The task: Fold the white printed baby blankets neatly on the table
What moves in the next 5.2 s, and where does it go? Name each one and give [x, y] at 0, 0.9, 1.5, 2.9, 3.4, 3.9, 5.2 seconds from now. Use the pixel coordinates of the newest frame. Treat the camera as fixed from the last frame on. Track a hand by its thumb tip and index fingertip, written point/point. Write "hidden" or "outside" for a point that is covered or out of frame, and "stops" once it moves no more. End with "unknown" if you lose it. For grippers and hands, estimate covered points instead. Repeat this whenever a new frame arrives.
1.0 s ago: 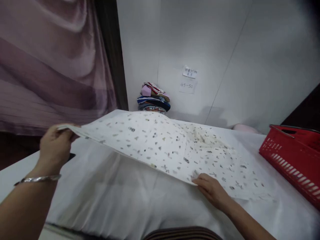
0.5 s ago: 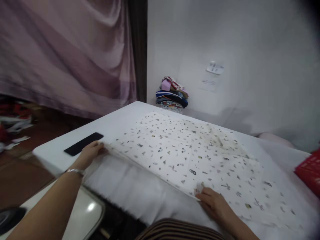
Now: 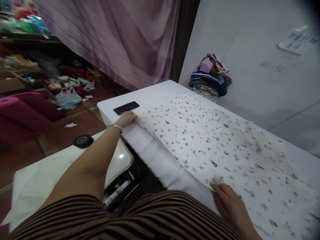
white printed baby blanket: [220, 150] [213, 142] [212, 142] [200, 131] [202, 129] [202, 131] [208, 124]
left hand: [137, 117]/[136, 119] [168, 100]/[163, 101] [175, 97]/[173, 97] [174, 123]/[180, 122] unknown
right hand: [217, 194]/[209, 185] [217, 157]/[211, 157] [217, 119]/[221, 120] [288, 158]/[289, 158] [275, 149]/[277, 153] [299, 156]/[297, 156] outside

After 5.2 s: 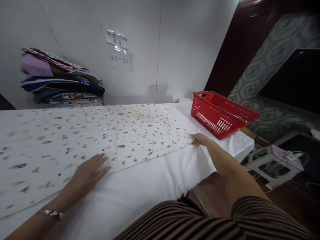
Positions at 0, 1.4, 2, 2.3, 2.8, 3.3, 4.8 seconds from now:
white printed baby blanket: [102, 135] [111, 133] [104, 137] [104, 139] [108, 140] [110, 139] [110, 142]
left hand: [106, 168]/[105, 158] [123, 169]/[123, 164] [124, 168]/[126, 164] [124, 165]/[124, 168] [122, 163]/[124, 165] [138, 164]/[139, 166] [137, 164]/[139, 162]
right hand: [190, 136]/[190, 139] [194, 140]/[196, 142] [190, 140]/[189, 140] [162, 156]/[160, 154] [152, 160]/[151, 159] [151, 154]/[150, 156] [147, 163]/[146, 164]

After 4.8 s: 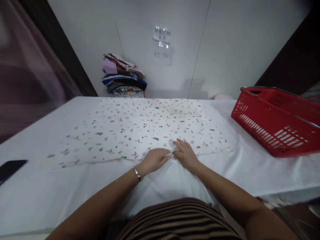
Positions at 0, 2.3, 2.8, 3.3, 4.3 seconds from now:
white printed baby blanket: [149, 128] [152, 124] [153, 124] [155, 122] [150, 128]
left hand: [168, 153]/[169, 152] [165, 105]/[161, 103] [169, 106]/[167, 104] [166, 111]/[164, 109] [173, 157]/[174, 153]

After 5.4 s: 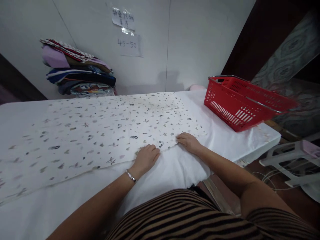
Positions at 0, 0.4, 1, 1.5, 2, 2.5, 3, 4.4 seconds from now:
white printed baby blanket: [120, 127] [119, 125] [119, 124] [123, 122] [123, 122] [123, 122] [140, 126] [125, 130]
left hand: [159, 154]/[158, 154] [154, 153]/[157, 155] [154, 153]/[158, 152] [156, 150]/[164, 147] [155, 151]/[162, 148] [157, 151]/[163, 150] [156, 154]/[159, 153] [93, 174]/[96, 172]
right hand: [178, 141]/[176, 142] [181, 143]/[177, 143] [185, 140]/[182, 141] [192, 138]/[188, 137] [207, 130]/[206, 132] [207, 130]/[206, 131] [210, 132]/[210, 133] [129, 163]/[122, 165]

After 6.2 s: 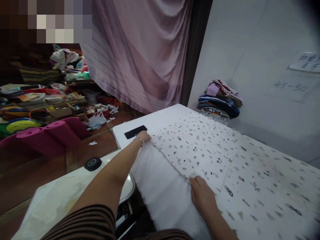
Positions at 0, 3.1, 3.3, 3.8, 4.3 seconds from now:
white printed baby blanket: [230, 163] [221, 159] stops
right hand: [195, 186]/[189, 180] [242, 166]/[247, 162] [232, 146]/[236, 143] [225, 132]/[228, 131] [211, 127]/[215, 126]

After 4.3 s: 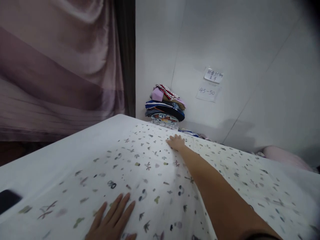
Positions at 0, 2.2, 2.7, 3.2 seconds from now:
white printed baby blanket: [185, 183] [185, 183] [193, 189] [200, 199]
right hand: [166, 140]/[169, 137] [254, 181]/[253, 178] outside outside

